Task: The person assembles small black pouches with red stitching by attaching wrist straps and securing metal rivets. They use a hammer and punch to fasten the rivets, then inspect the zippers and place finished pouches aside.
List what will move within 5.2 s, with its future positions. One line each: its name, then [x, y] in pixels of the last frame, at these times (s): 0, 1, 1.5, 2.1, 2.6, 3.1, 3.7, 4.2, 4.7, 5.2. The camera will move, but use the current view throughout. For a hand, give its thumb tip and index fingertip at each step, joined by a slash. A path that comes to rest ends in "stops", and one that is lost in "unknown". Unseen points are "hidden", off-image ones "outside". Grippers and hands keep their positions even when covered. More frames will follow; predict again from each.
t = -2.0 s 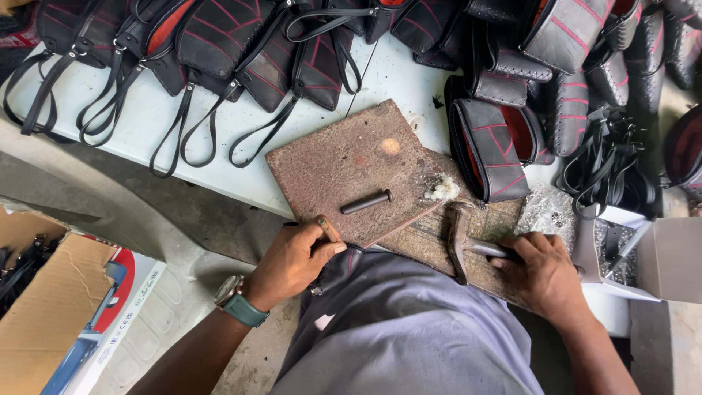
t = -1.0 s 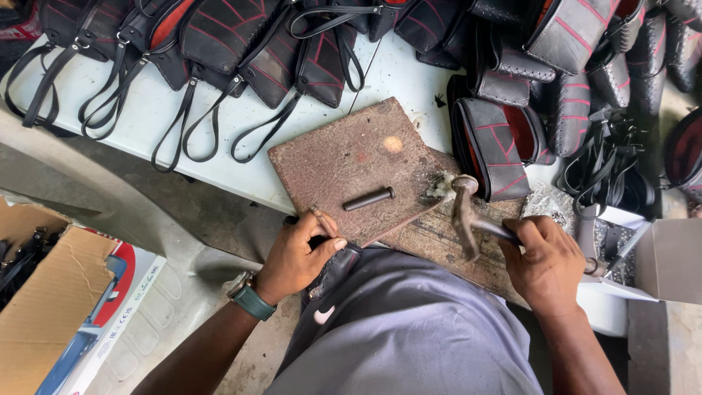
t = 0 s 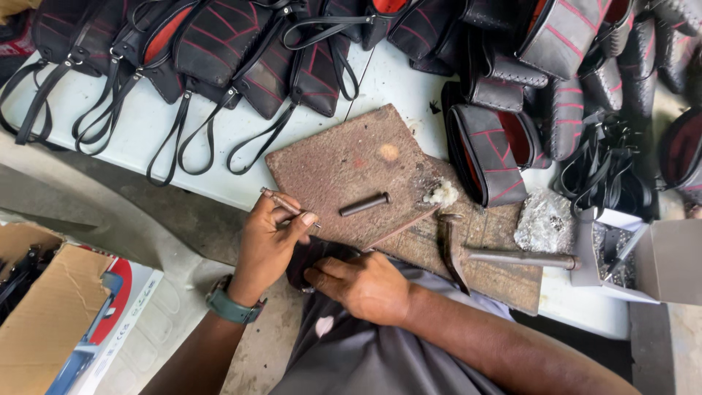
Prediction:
metal hammer: [488, 256] [488, 256] [488, 256] [488, 221] [407, 205] [388, 301] [328, 321] [329, 321] [331, 320] [339, 297]
thin metal hole punch: [290, 207] [304, 231] [310, 234] [321, 245] [332, 244] [326, 237] [292, 218] [285, 231] [288, 231] [296, 235]
black pouch with red stitching: [318, 263] [323, 270] [326, 270] [328, 269] [338, 265] [338, 262] [320, 270] stops
left hand: [313, 215]/[302, 209] [321, 242]/[319, 240] [327, 247]/[321, 243] [332, 253]/[328, 250] [340, 250]/[340, 241] [336, 247]/[337, 232] [305, 222]/[305, 219] [301, 236]/[299, 233] [304, 239]/[301, 235] [309, 243]/[306, 236]
right hand: [333, 290]/[310, 272] [356, 293]/[323, 269] [373, 289]/[345, 266] [493, 250]/[507, 241] [454, 213]/[447, 189] [426, 287]/[413, 272] [349, 314]/[343, 306] [350, 312]/[346, 303] [355, 311]/[345, 303] [384, 289]/[357, 279]

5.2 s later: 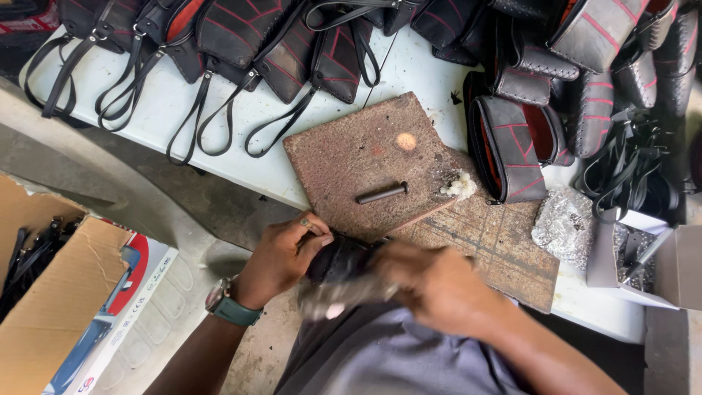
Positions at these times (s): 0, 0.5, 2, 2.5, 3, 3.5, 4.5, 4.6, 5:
metal hammer: [356, 292] [377, 227] [505, 206] [616, 157] [475, 206] [625, 313] outside stops
thin metal hole punch: [314, 228] [323, 237] [306, 220] [311, 234] [331, 230] [315, 224] [451, 142] [446, 142] [484, 154]
black pouch with red stitching: [338, 263] [341, 262] [335, 263] [335, 259] [350, 259] [343, 252] [330, 260] [330, 259] [322, 270]
left hand: [327, 237]/[324, 230] [334, 241]/[329, 237] [323, 229]/[315, 223] [328, 239]/[323, 234] [332, 237]/[328, 233] [324, 219]/[319, 221] [326, 280]/[328, 246] [329, 281]/[329, 250] [297, 262]/[305, 244]
right hand: [401, 287]/[375, 275] [425, 221]/[413, 204] [488, 232]/[506, 231] [582, 203]/[587, 200] [454, 231]/[458, 205] [517, 286]/[520, 246] [421, 144]/[425, 128] [419, 151]/[422, 133] [488, 168]/[497, 158]

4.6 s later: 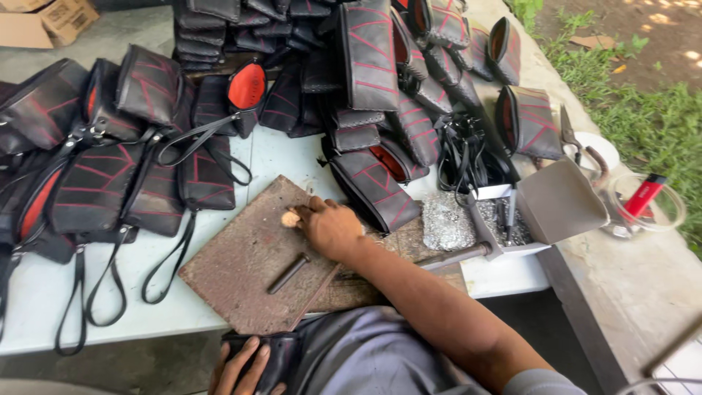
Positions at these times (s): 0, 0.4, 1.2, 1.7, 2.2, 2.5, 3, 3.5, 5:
thin metal hole punch: [296, 214] [315, 215] [315, 215] [315, 215] [315, 215] [315, 215] [315, 215] [315, 215] hidden
black pouch with red stitching: [269, 360] [260, 377] [357, 276] [367, 264] [354, 255] [351, 254] [357, 245] [366, 232] [353, 230]
left hand: [277, 382]/[263, 351] [231, 385]/[230, 362] [357, 269]/[333, 242] [364, 271]/[352, 247] [353, 261]/[341, 238] [347, 258]/[338, 236] [353, 251]/[340, 228] [371, 235]/[351, 213] [353, 223]/[339, 200]
right hand: [297, 222]/[294, 207] [351, 212]/[353, 200] [449, 217]/[451, 209] [456, 204]/[453, 199] [381, 241]/[382, 226] [380, 245]/[389, 232] [383, 246]/[394, 223] [447, 217]/[448, 217] [384, 235]/[388, 217]

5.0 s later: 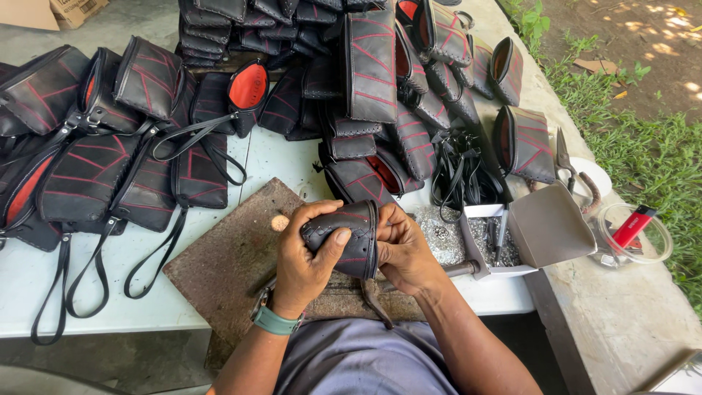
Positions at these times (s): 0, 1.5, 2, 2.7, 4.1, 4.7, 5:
black pouch with red stitching: [344, 238] [345, 213] [339, 208] [325, 208] [322, 209] [336, 215] [353, 217]
black wrist strap with metal ring: hidden [445, 172] [460, 159] [352, 277] [365, 285] [368, 286] [372, 275]
left hand: [345, 231]/[333, 207] [317, 218]/[309, 239] [330, 239]/[334, 239] [329, 227]/[327, 240] [334, 235]/[343, 228] [335, 231]/[341, 218] [343, 215]/[352, 206]
right hand: [375, 245]/[380, 228] [441, 140]/[449, 133] [472, 129]/[476, 115] [387, 231]/[390, 222] [348, 236]/[359, 236] [491, 239]/[490, 241] [496, 237]/[495, 244]

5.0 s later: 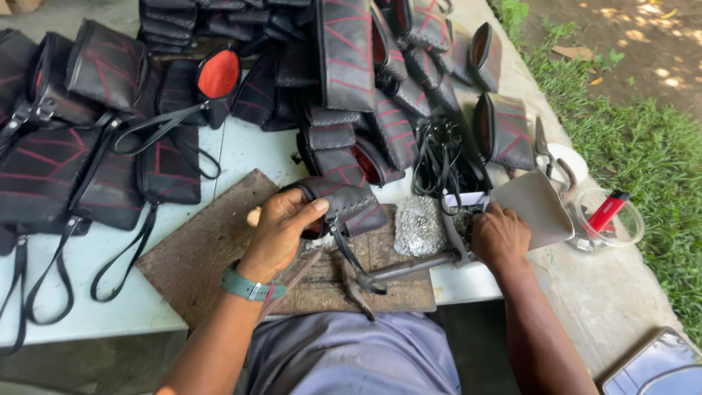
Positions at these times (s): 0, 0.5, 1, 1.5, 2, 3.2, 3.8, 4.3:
black pouch with red stitching: [335, 205] [334, 189] [344, 185] [331, 195] [327, 195] [384, 223] [380, 228] [387, 223]
black wrist strap with metal ring: [354, 263] [357, 266] [385, 273] [388, 268] [384, 270] [370, 300] [373, 305] [376, 295]
left hand: [324, 204]/[333, 194] [334, 207]/[342, 189] [368, 229]/[368, 226] [371, 237]/[362, 236] [372, 239]/[365, 234] [366, 285]/[356, 266] [339, 309]/[357, 273] [352, 263]/[361, 257]
right hand: [479, 222]/[479, 229] [475, 213]/[475, 209] [380, 232]/[383, 225] [379, 239]/[386, 227] [378, 240]/[389, 229] [374, 288]/[374, 272] [374, 290]/[379, 274] [381, 272]/[383, 249]

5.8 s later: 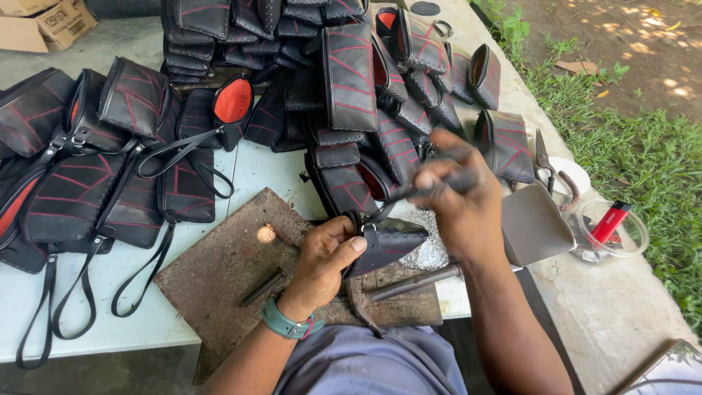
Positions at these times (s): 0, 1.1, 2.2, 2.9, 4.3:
black pouch with red stitching: [384, 244] [376, 236] [347, 229] [354, 218] [326, 199]
black wrist strap with metal ring: [411, 194] [355, 209] [320, 187] [336, 175] [290, 172]
left hand: [362, 241]/[362, 246] [362, 246]/[363, 244] [322, 237]/[323, 232] [338, 231]/[332, 226] [310, 205]/[303, 207]
right hand: [421, 190]/[430, 168] [375, 250]/[377, 231] [476, 225]/[478, 214] [480, 242]/[483, 248] [367, 223]/[365, 217]

